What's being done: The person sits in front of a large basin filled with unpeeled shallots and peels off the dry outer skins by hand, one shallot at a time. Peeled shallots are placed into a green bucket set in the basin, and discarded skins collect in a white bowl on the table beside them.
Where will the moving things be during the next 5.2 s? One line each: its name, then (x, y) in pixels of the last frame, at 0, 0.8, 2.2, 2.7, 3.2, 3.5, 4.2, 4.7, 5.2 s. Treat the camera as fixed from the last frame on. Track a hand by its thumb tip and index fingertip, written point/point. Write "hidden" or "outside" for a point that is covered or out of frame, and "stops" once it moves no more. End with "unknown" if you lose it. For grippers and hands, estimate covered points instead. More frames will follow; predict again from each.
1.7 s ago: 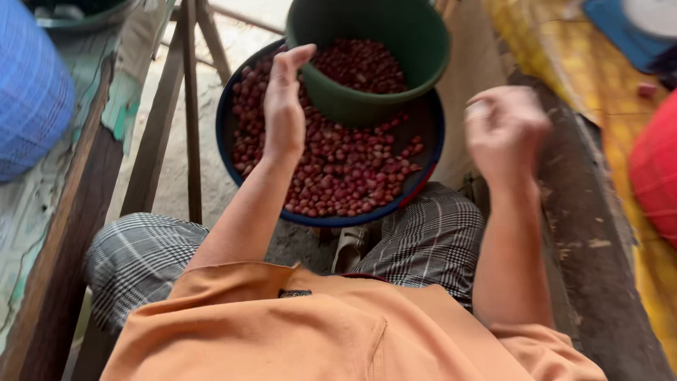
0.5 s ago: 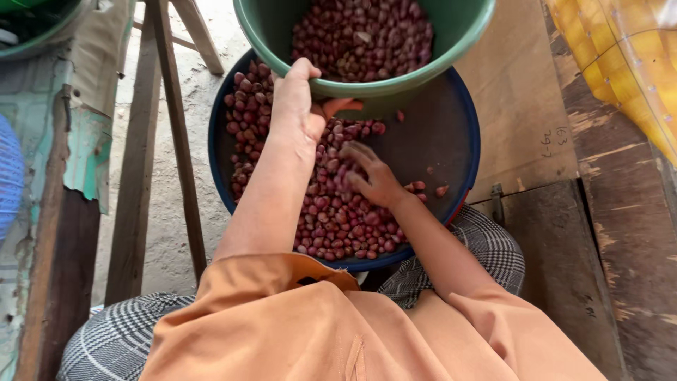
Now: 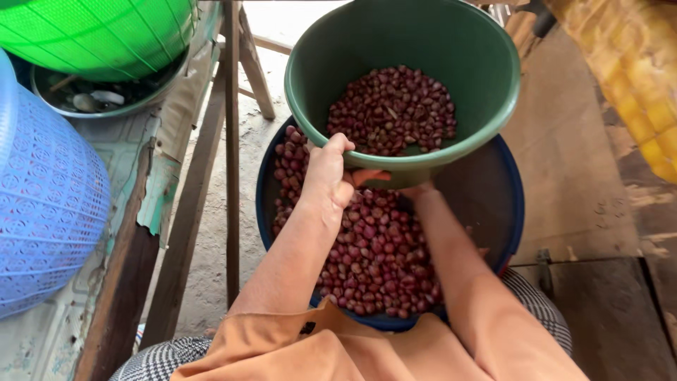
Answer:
green plastic bucket: (402, 90) (330, 213) stops
left hand: (346, 135)/(345, 137) (346, 173)/(330, 154) (315, 212)/(321, 215) (335, 217)/(343, 200) (354, 206)/(352, 204) (357, 203)/(358, 190) (357, 208)/(361, 200) (363, 217)/(368, 215) (324, 209)/(342, 205)
right hand: (384, 175)/(393, 149) (452, 223)/(463, 208) (393, 227)/(390, 210) (382, 211)/(378, 205) (360, 217)/(356, 208) (365, 214)/(363, 203) (370, 209)/(370, 203) (374, 222)/(373, 213) (400, 220)/(395, 209)

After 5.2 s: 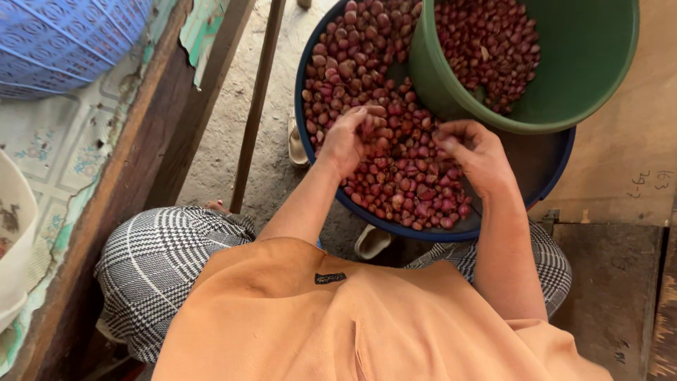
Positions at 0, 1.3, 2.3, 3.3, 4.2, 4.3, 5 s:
left hand: (363, 108)/(381, 110) (339, 116)/(349, 108) (365, 145)/(377, 140) (355, 141)/(363, 137) (363, 116)/(359, 115) (355, 107)/(348, 108) (349, 89)/(362, 98)
right hand: (441, 139)/(438, 127) (390, 140)/(384, 116) (397, 133)/(388, 119) (436, 164)/(433, 153) (381, 113)/(377, 110) (374, 116)/(369, 111) (405, 125)/(405, 112)

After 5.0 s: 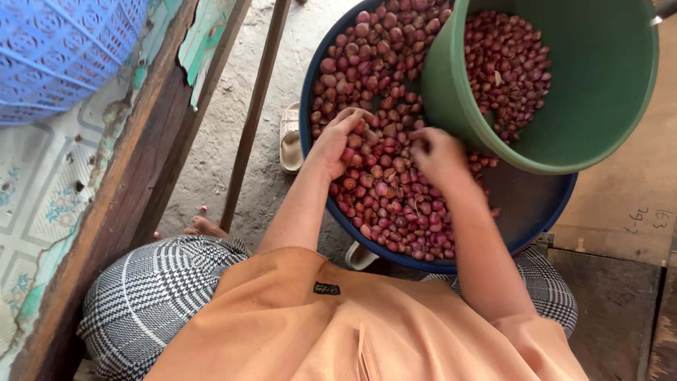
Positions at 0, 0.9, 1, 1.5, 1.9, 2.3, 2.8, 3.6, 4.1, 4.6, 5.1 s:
handful of red shallots: hidden (345, 134) (347, 132) (363, 142) (356, 142) (371, 153) (347, 135) (316, 112) (312, 105) (318, 108) (326, 113)
left hand: (358, 109)/(371, 119) (344, 100)/(355, 108) (339, 97)/(355, 109) (359, 109)/(373, 121) (353, 108)/(367, 115) (374, 120)/(386, 129) (342, 103)/(360, 108) (302, 74)/(325, 79) (295, 70)/(313, 73) (301, 73)/(320, 77) (313, 80)/(330, 83)
right hand: (412, 146)/(412, 133) (396, 131)/(395, 121) (388, 149)/(392, 130) (417, 104)/(395, 115) (416, 140)/(408, 122) (462, 156)/(451, 157) (437, 189)/(436, 178) (417, 118)/(405, 123) (394, 161)/(398, 157) (448, 154)/(436, 135) (429, 138)/(427, 127)

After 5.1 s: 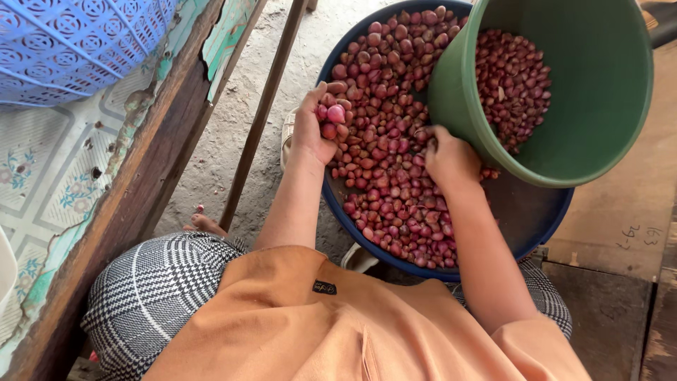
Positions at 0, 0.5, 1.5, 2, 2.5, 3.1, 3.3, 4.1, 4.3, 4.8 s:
handful of red shallots: (333, 116) (340, 123) (333, 118) (331, 126) hidden hidden hidden (397, 185) (393, 188) (377, 178)
left hand: (322, 83)/(339, 88) (332, 88)/(346, 91) (320, 85)/(336, 88) (338, 92)/(337, 95) (394, 167)/(390, 162) (381, 191)/(381, 185) (389, 200)/(390, 199) (413, 198)/(408, 187) (407, 203)/(407, 190) (396, 173)/(394, 167)
right hand: (431, 147)/(429, 136) (439, 156)/(439, 139) (448, 130)/(440, 143) (400, 111)/(399, 115) (447, 197)/(453, 185) (459, 196)/(463, 186) (476, 203)/(481, 193) (415, 192)/(411, 189) (413, 199)/(412, 193) (442, 162)/(450, 159)

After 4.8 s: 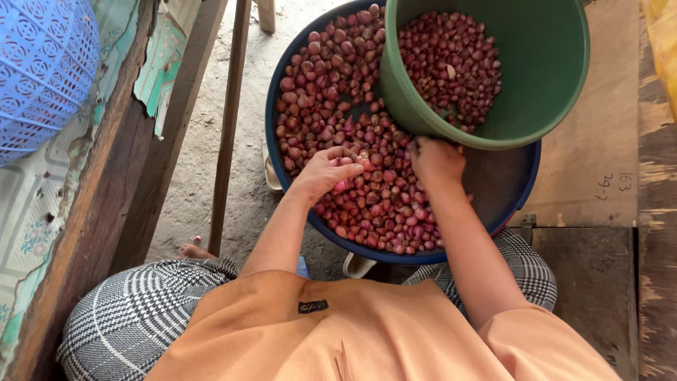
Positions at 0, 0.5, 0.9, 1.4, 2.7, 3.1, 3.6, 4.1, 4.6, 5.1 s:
handful of red shallots: (345, 175) (339, 167) (335, 161) (358, 154) (382, 155) (382, 124) (369, 113) (377, 125) (462, 144) outside
left hand: (362, 166)/(360, 161) (349, 157)/(343, 154) (346, 145)/(349, 128) (375, 161)/(373, 139) (342, 127)/(360, 123) (339, 98)/(364, 82) (325, 87)/(347, 62) (326, 89)/(358, 59) (429, 125)/(464, 100) unknown
right hand: (412, 148)/(420, 144) (385, 141)/(395, 137) (411, 142)/(389, 145) (380, 155)/(375, 151) (427, 135)/(415, 131) (426, 91)/(395, 75) (398, 76)/(371, 75) (419, 90)/(383, 74) (449, 153)/(464, 124) outside

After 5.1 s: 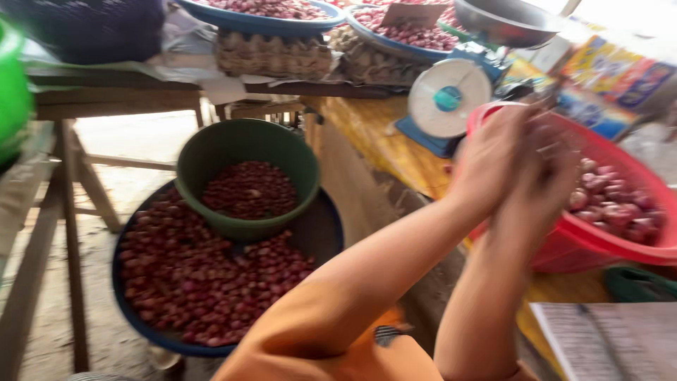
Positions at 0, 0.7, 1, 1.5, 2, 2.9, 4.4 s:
left hand: (531, 114)/(538, 94) (260, 278)/(269, 268) (263, 297)/(268, 288) (238, 280)/(245, 275) (191, 303)/(196, 297) (201, 312)/(205, 304) (193, 233)/(178, 203)
right hand: (529, 138)/(533, 128) (259, 283)/(255, 273) (261, 300)/(253, 289) (256, 298)/(246, 284) (236, 343)/(225, 323) (266, 345)/(260, 326) (199, 213)/(190, 209)

